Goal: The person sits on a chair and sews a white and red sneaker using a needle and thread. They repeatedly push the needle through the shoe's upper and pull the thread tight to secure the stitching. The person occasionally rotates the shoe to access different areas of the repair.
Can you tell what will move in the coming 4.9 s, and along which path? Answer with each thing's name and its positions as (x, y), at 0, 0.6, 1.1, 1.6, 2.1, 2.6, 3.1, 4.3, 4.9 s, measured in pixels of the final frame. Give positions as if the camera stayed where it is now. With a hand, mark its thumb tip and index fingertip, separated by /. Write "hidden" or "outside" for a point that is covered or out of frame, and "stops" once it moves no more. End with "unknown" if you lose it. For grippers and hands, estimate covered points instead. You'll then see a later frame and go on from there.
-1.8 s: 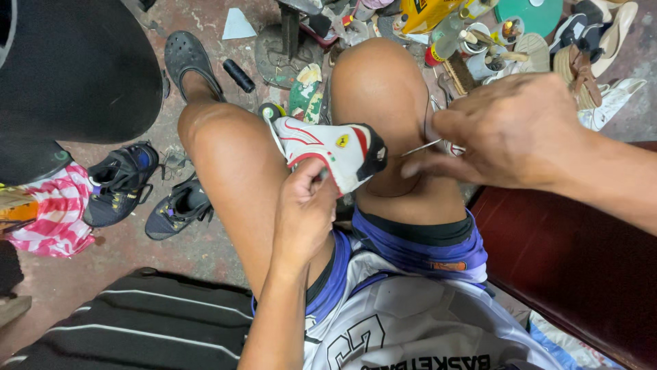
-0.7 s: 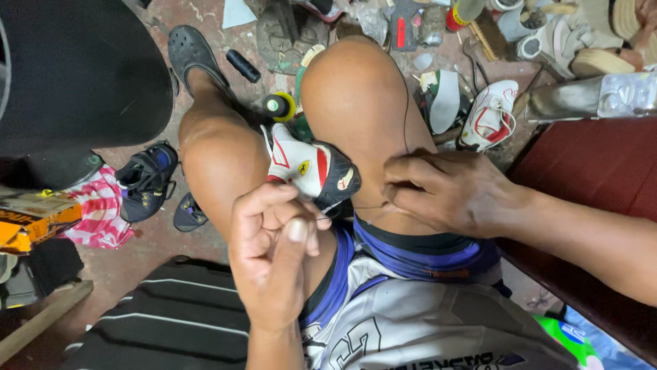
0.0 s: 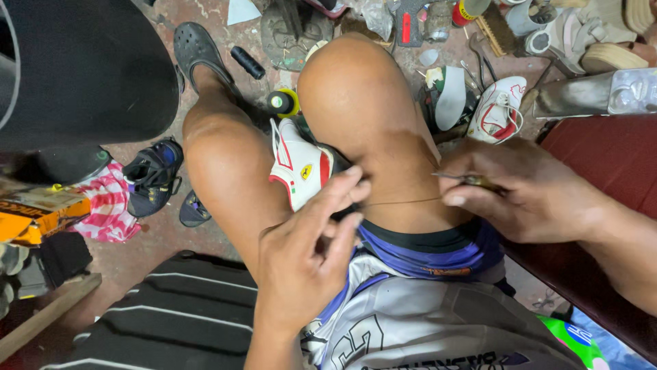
white and red sneaker: (305, 168) (305, 168) (305, 168) (305, 168) (305, 168) (316, 173) (330, 163) (328, 177) (317, 178)
stitching awl with needle tip: (467, 180) hidden hidden (496, 45) (372, 208) hidden hidden (414, 169) (430, 170)
black sewing thread: (402, 201) (401, 198) (357, 97) (369, 130) (385, 125) (390, 124) (255, 213) (366, 140) (375, 181)
left hand: (354, 219)/(343, 170) (347, 218)/(296, 172) (365, 224)/(297, 183) (373, 225)/(285, 164) (347, 222)/(297, 172) (326, 196)/(326, 197) (218, 247)/(207, 284) (324, 190)/(331, 179) (318, 200)/(327, 174)
right hand: (445, 201)/(445, 185) (469, 216)/(478, 207) (348, 199)/(350, 194) (510, 69)/(510, 72) (382, 220)/(351, 177) (345, 224)/(347, 164) (369, 191)/(390, 159) (389, 221)/(381, 117) (388, 184)/(396, 193)

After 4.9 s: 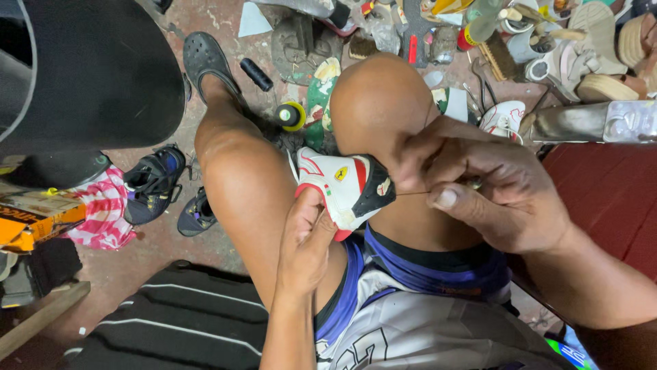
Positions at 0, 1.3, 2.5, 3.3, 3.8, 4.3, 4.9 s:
white and red sneaker: (344, 185) (311, 174) (303, 190) (297, 189) (289, 180) (290, 193) (285, 198)
stitching awl with needle tip: (470, 184) (505, 160) (469, 176) (353, 221) (348, 210) (382, 211) hidden
black sewing thread: (413, 192) (426, 195) (427, 207) hidden hidden hidden hidden
left hand: (338, 207)/(347, 181) (290, 239)/(299, 187) (257, 252)/(280, 174) (295, 193)/(309, 175) (304, 186)/(323, 176) (341, 194)/(344, 215) (347, 202)/(341, 213)
right hand: (428, 196)/(432, 205) (508, 115)/(494, 121) (481, 183)/(468, 176) (389, 226)/(362, 213) (388, 221)/(357, 204) (417, 235)/(391, 212) (395, 244)/(384, 227)

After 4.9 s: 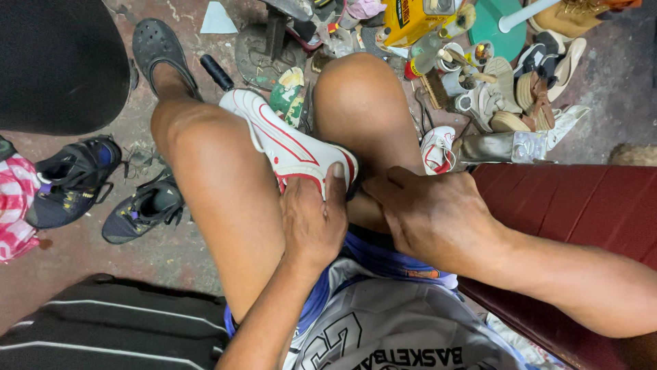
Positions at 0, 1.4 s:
left hand: (338, 170)/(328, 185) (327, 167)/(322, 173)
right hand: (386, 206)/(376, 190) (364, 195)/(368, 192)

